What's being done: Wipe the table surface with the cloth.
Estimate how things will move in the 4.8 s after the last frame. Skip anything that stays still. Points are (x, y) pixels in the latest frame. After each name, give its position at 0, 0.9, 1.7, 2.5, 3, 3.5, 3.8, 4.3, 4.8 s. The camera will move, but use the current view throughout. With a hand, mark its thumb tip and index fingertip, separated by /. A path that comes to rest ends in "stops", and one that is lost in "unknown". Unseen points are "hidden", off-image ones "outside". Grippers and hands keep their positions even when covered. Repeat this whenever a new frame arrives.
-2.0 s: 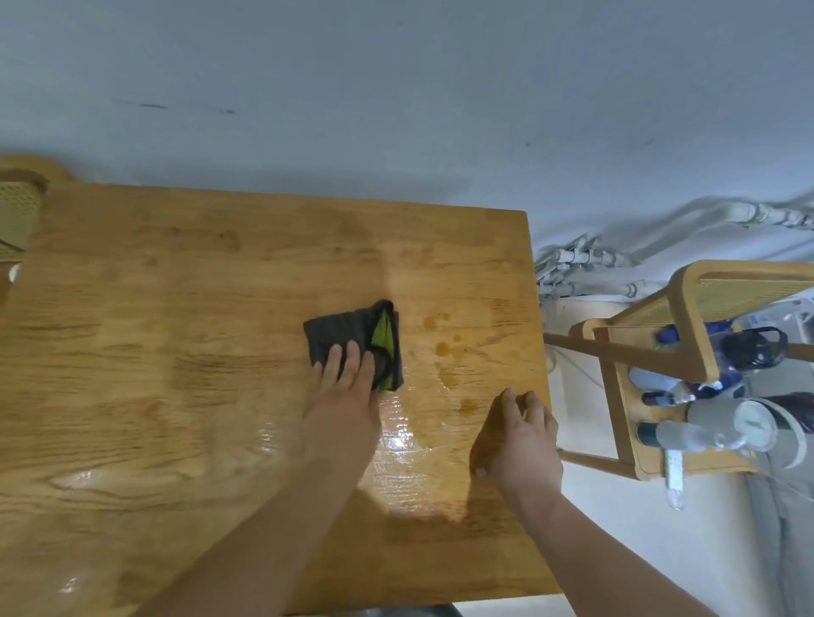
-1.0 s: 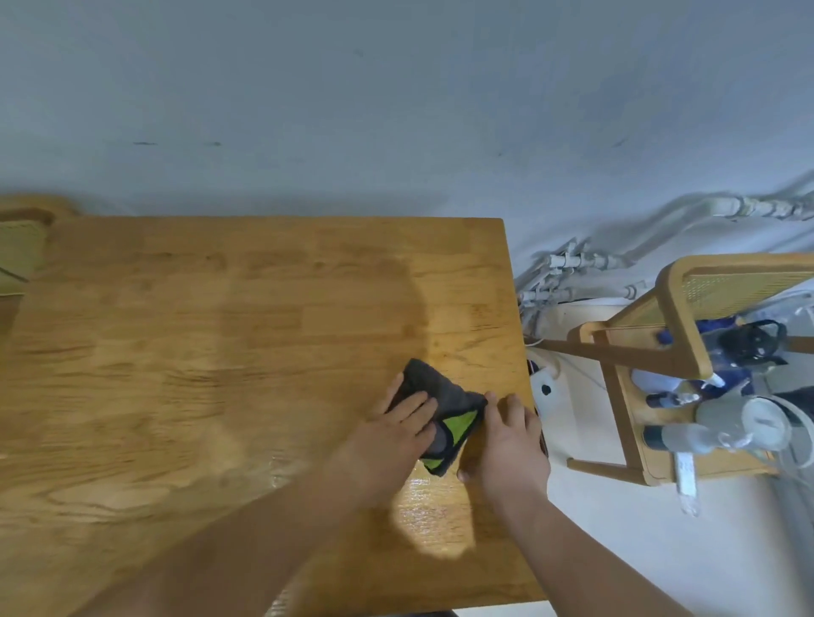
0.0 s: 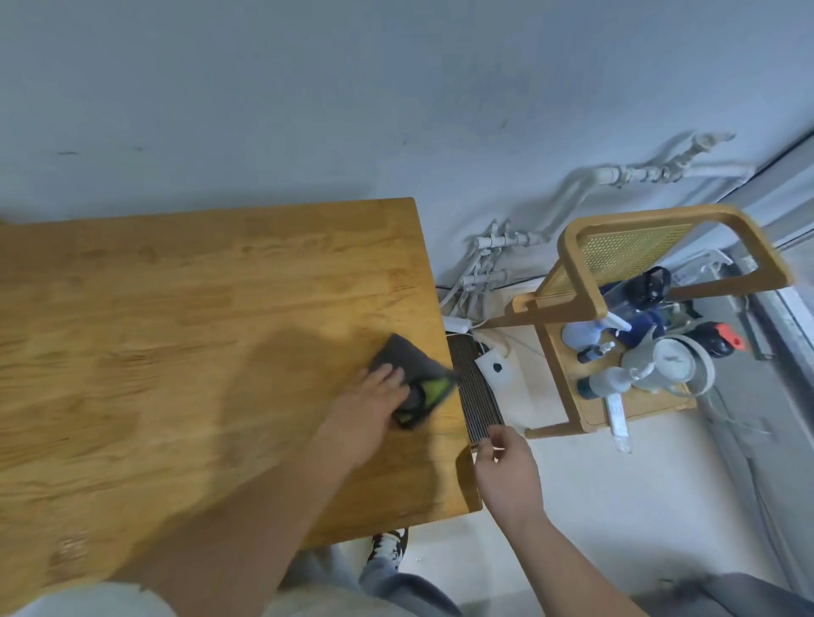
dark gray and green cloth: (412, 379) (352, 476) (444, 462) (390, 258) (375, 258) (339, 301) (374, 229) (231, 221) (357, 205)
left hand: (378, 403)/(405, 374) (327, 522)/(349, 478) (397, 464)/(416, 436) (295, 324)/(277, 264) (296, 320)/(277, 259) (287, 316)/(277, 260) (223, 284)/(202, 231) (218, 285)/(187, 227) (215, 282)/(180, 224)
right hand: (487, 443)/(482, 437) (401, 446)/(401, 433) (431, 504)/(439, 467) (369, 267)/(385, 246) (364, 271)/(369, 246) (326, 321)/(331, 291) (354, 235)/(373, 217) (207, 239)/(223, 213) (332, 209)/(361, 195)

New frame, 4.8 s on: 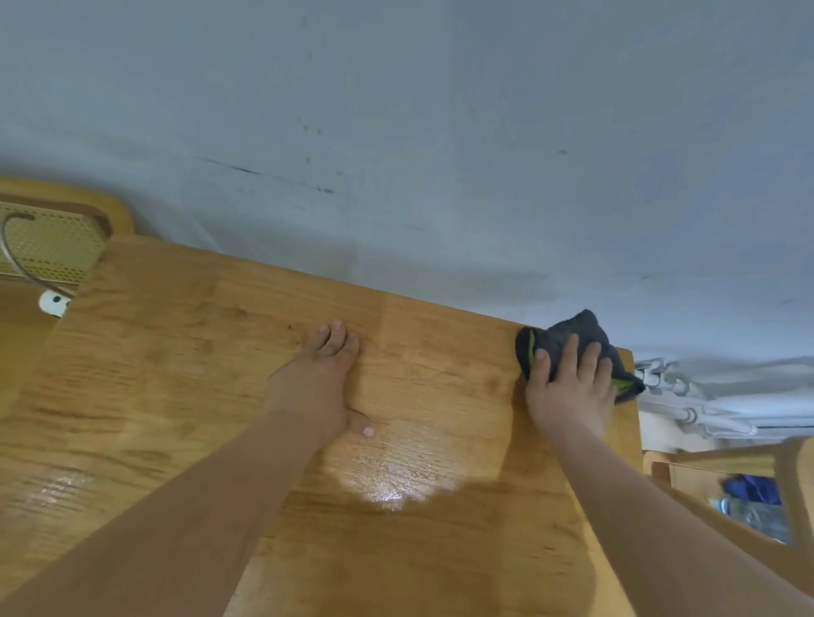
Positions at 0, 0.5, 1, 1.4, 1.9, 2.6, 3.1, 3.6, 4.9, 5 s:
dark gray and green cloth: (576, 356) (499, 349) (465, 386) (584, 437) outside outside (329, 482) (418, 393) (215, 392) (190, 365)
left hand: (381, 424)/(355, 318) (384, 422)/(356, 319) (382, 423)/(357, 321) (377, 426)/(369, 335) outside outside (201, 538)/(236, 464) (236, 470)/(239, 362) (115, 413)/(121, 329) (89, 413)/(73, 319)
right hand: (545, 353)/(578, 338) (481, 370)/(497, 328) (428, 402)/(464, 367) (548, 454)/(578, 417) outside outside (269, 509)/(325, 457) (374, 417)/(410, 371) (163, 431)/(201, 369) (143, 405)/(174, 344)

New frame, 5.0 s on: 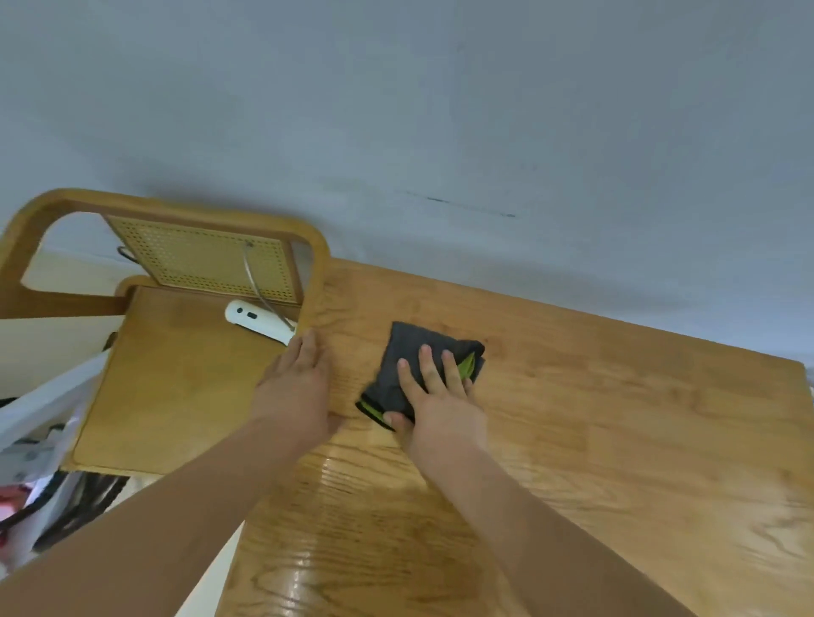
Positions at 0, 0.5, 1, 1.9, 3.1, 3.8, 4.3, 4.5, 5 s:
dark gray and green cloth: (421, 373) (420, 299) (516, 328) (320, 356) outside outside outside outside outside
left hand: (352, 412)/(329, 334) (345, 411)/(321, 337) (347, 408)/(321, 336) (250, 467)/(244, 411) outside outside outside outside outside/(781, 612)
right hand: (391, 406)/(403, 354) (397, 327)/(411, 283) (477, 329)/(518, 312) (293, 393)/(307, 342) outside outside outside outside outside

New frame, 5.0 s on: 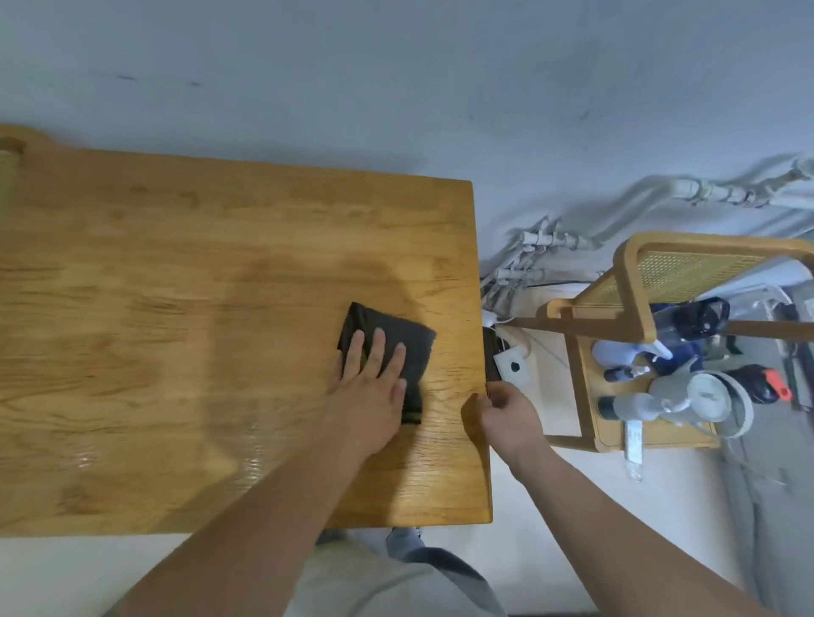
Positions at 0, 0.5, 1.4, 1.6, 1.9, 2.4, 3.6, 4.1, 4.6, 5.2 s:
dark gray and green cloth: (384, 360) (317, 412) (438, 345) (434, 235) (450, 215) (290, 205) (325, 475) (165, 467) (131, 451) outside
left hand: (405, 382)/(400, 343) (329, 444)/(321, 403) (420, 365)/(448, 347) (442, 257)/(449, 230) (441, 228)/(457, 211) (320, 220)/(303, 197) (324, 523)/(335, 477) (204, 488)/(188, 443) (120, 494)/(136, 447) outside
right hand: (478, 396)/(476, 391) (490, 394)/(488, 401) (500, 327)/(498, 310) (485, 286)/(487, 272) (464, 262)/(482, 246) (431, 246)/(443, 235) (423, 455)/(432, 424) (307, 476)/(319, 444) (222, 442)/(234, 412) (56, 427)/(74, 388)

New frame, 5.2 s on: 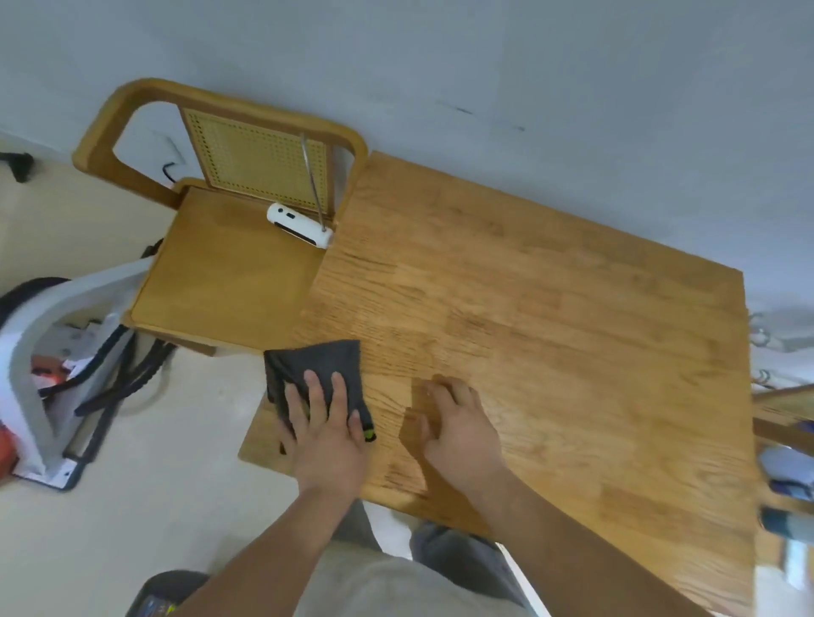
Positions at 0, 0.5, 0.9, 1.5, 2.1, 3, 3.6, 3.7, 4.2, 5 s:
dark gray and green cloth: (318, 391) (575, 408) (680, 420) (341, 345) (382, 274) (436, 181) (451, 178) (461, 183) (385, 162) (490, 194)
left hand: (349, 413)/(333, 380) (541, 435)/(555, 403) (499, 407)/(518, 366) (268, 350)/(270, 301) (280, 318)/(285, 279) (384, 245)/(374, 196) (384, 243)/(378, 195) (385, 243)/(378, 196) (384, 246)/(375, 199) (487, 275)/(485, 212)
right hand: (424, 417)/(426, 383) (565, 431)/(592, 398) (652, 429)/(689, 415) (310, 374)/(327, 333) (350, 284)/(379, 255) (413, 196)/(429, 170) (435, 153)/(443, 178) (443, 160)/(455, 182) (375, 152)/(378, 159) (490, 184)/(495, 195)

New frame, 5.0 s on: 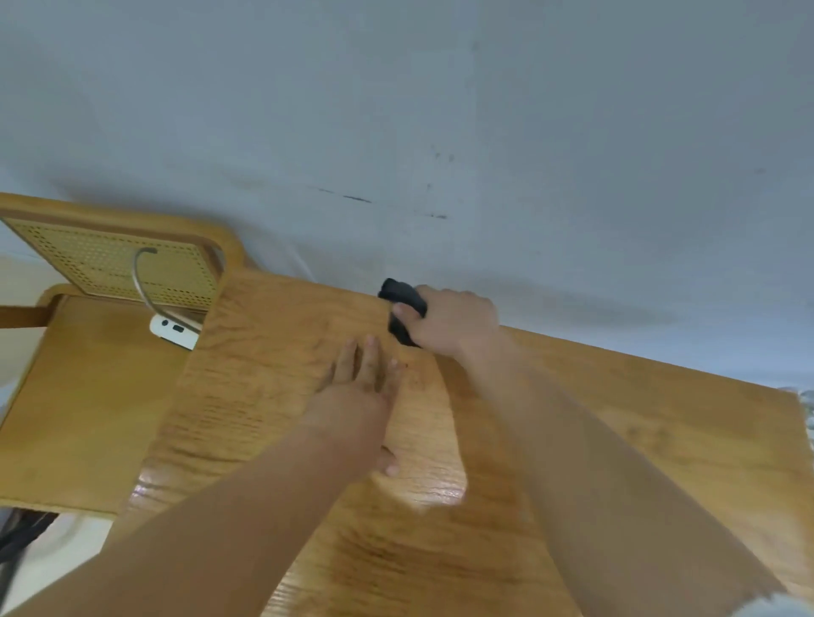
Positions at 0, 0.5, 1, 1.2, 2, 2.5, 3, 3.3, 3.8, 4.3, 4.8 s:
dark gray and green cloth: (406, 310) (568, 344) (417, 313) (480, 329) (799, 439) outside (805, 487) outside outside outside outside
left hand: (397, 458)/(393, 349) (396, 458)/(395, 351) (397, 461)/(397, 351) (400, 458)/(404, 355) (722, 584)/(714, 454) outside/(784, 570) outside/(774, 565) outside/(779, 578) outside outside outside
right hand: (399, 303)/(418, 306) (563, 331)/(582, 344) (414, 315)/(434, 300) (482, 324)/(494, 316) (813, 445)/(789, 436) outside outside/(793, 482) outside outside outside outside

